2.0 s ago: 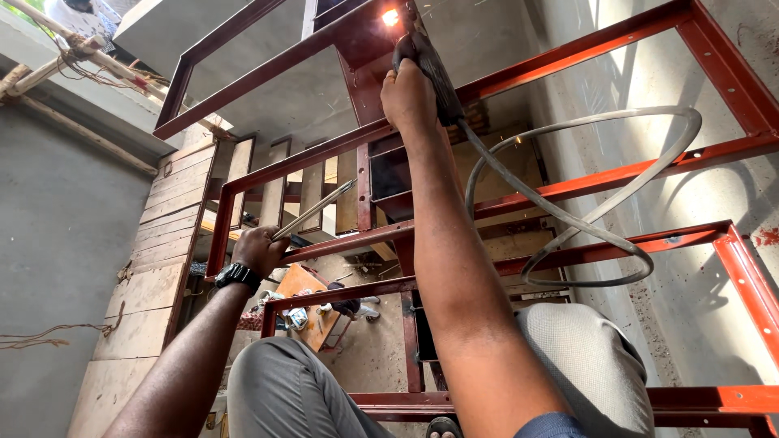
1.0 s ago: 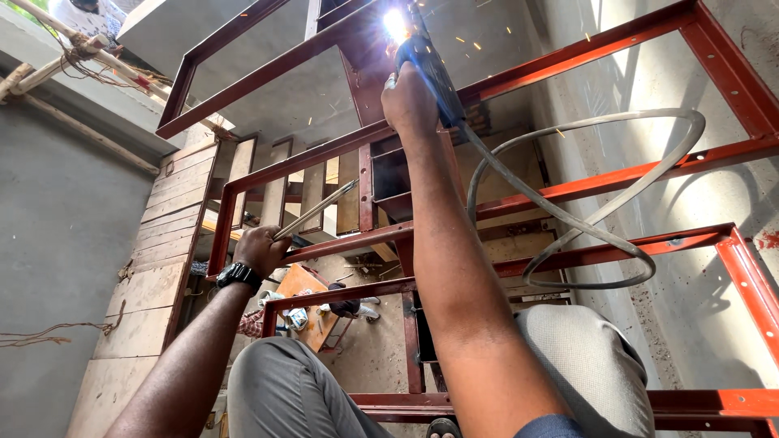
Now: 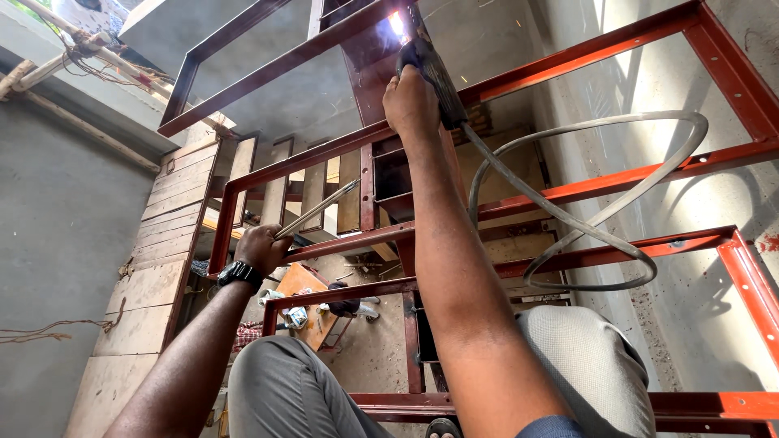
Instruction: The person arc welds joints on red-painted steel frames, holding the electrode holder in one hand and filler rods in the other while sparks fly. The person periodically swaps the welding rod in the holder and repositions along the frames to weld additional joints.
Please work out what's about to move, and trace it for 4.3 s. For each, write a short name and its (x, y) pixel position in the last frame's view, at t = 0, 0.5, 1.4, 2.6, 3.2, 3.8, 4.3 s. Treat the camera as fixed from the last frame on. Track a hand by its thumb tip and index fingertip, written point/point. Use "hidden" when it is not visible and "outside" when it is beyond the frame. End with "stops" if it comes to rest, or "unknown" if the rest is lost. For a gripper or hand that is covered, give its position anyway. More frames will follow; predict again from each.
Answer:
right hand: (394, 76)/(403, 79) (394, 78)/(402, 78) (395, 81)/(402, 83) (394, 83)/(402, 86) (394, 83)/(402, 86) (395, 80)/(403, 84) (425, 81)/(421, 90)

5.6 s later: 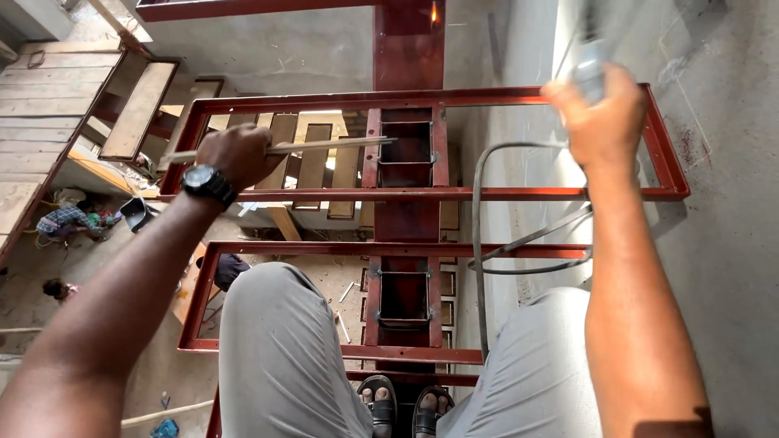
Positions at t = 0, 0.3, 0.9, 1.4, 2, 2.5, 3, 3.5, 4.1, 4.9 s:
welding electrode holder: (590, 67) (536, 100) (528, 100) (526, 99) (501, 111) (482, 120) (483, 121) (477, 126) (482, 134) (653, 132)
bundle of welding rods: (278, 148) (282, 131) (373, 72) (299, 36) (314, 73) (317, 73) (320, 72) (316, 75) (272, 74) (279, 91)
single welding rod: hidden hidden hidden hidden (306, 73) (306, 74) (302, 76) (294, 72) (311, 59) (524, 2)
left hand: (289, 150)/(260, 154) (303, 137)/(274, 136) (353, 108)/(349, 108) (308, 25)/(315, 30) (323, 59)/(319, 62) (332, 62)/(327, 60) (341, 65)/(334, 62) (333, 67)/(324, 64) (285, 69)/(287, 66) (274, 122)/(276, 119)
right hand: (570, 80)/(571, 84) (518, 128)/(553, 106) (526, 126)/(528, 126) (515, 128)/(516, 127) (499, 140)/(501, 137) (480, 149)/(484, 145) (483, 147)/(484, 151) (477, 148)/(484, 156) (496, 139)/(474, 135) (663, 154)/(646, 178)

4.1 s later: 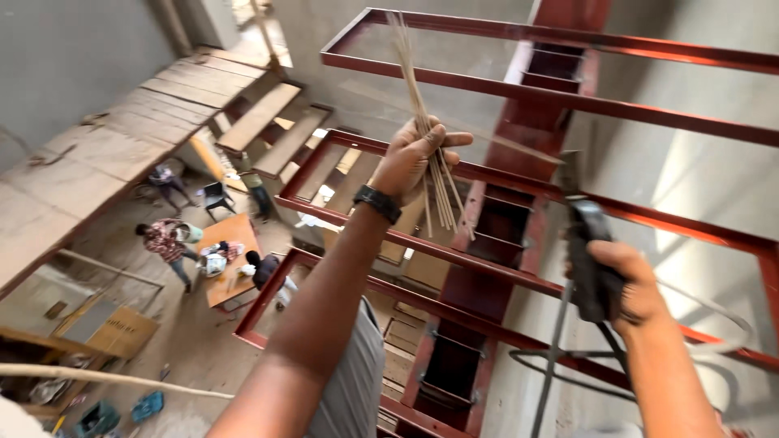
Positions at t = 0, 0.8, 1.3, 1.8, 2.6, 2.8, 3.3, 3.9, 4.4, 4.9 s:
welding electrode holder: (587, 237) (773, 300) (769, 351) (701, 269) (684, 268) (675, 271) (677, 280) (639, 267) (708, 280) (679, 279)
bundle of welding rods: (422, 125) (407, 136) (370, 170) (375, 170) (365, 170) (364, 169) (367, 171) stops
single welding rod: (453, 123) (666, 139) (666, 213) (693, 186) (636, 159) (631, 162) (633, 172) (590, 152) (666, 167) (627, 171)
left hand: (436, 125)/(437, 123) (392, 160)/(394, 157) (360, 179)/(357, 180) (360, 183)/(351, 180) (362, 188)/(348, 182) (362, 188)/(349, 182) (363, 191)/(350, 184) (365, 195)/(351, 187) stops
right hand: (603, 248)/(576, 235) outside/(754, 343) (763, 371)/(737, 370) (669, 264)/(653, 278) (632, 267)/(634, 278) (621, 271)/(623, 283) (626, 276)/(621, 297) (596, 278)/(604, 295) (650, 275)/(648, 286) (620, 282)/(627, 298)

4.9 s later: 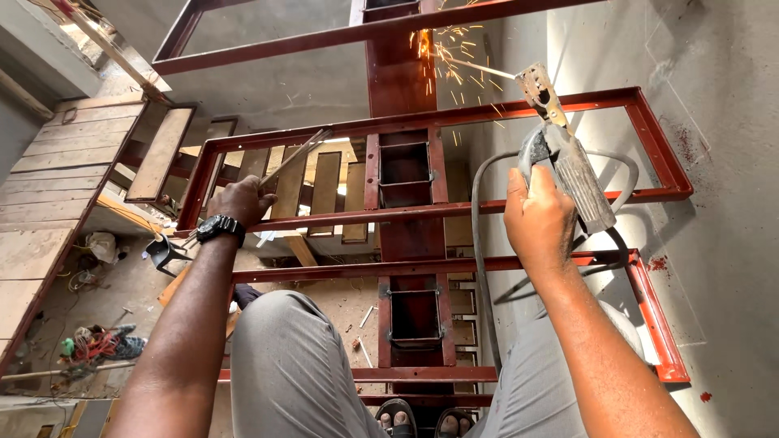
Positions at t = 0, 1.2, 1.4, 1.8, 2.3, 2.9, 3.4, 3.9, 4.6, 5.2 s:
welding electrode holder: (560, 146) (566, 145) (566, 145) (568, 146) (567, 145) (568, 144) (577, 141) (536, 154) (540, 133) (520, 149)
bundle of welding rods: (268, 178) (268, 180) (268, 181) (267, 181) (268, 180) (267, 181) (267, 185) (269, 191) (275, 184) (242, 209)
single welding rod: (475, 66) (481, 63) (483, 64) (485, 65) (486, 66) (490, 64) (499, 63) (408, 87) hidden hidden
left hand: (276, 199)/(261, 197) (277, 198)/(261, 197) (278, 200)/(262, 199) (278, 200)/(262, 199) (277, 200)/(264, 199) (278, 199)/(263, 198) (282, 198)/(267, 198) (281, 202)/(268, 199) (286, 194)/(272, 194) (286, 187)/(272, 188)
right hand: (514, 173)/(527, 184) (518, 168)/(531, 181) (521, 167)/(532, 177) (523, 166)/(533, 178) (525, 166)/(533, 183) (526, 163)/(534, 179) (536, 164)/(540, 174) (498, 189)/(516, 198) (503, 180)/(524, 193) (496, 191)/(512, 198)

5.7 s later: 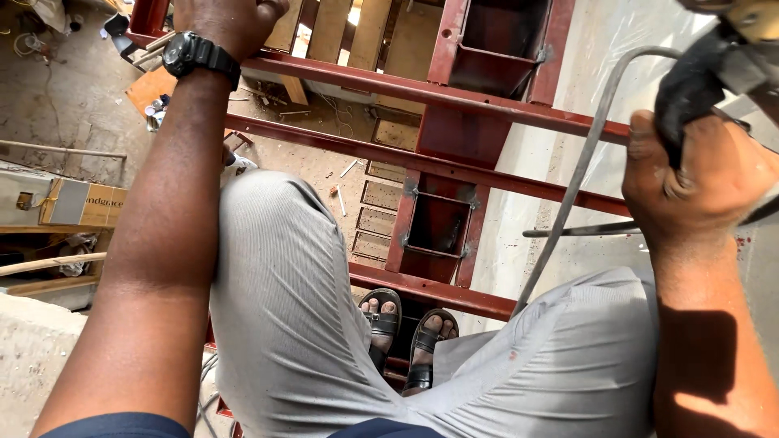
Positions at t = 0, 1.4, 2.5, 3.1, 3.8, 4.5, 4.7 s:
welding electrode holder: (724, 61) outside outside outside outside outside outside
right hand: (636, 124)/(668, 142) (706, 146)/(726, 154) outside outside outside/(777, 103) (743, 117)/(769, 89) (720, 117)/(752, 88)

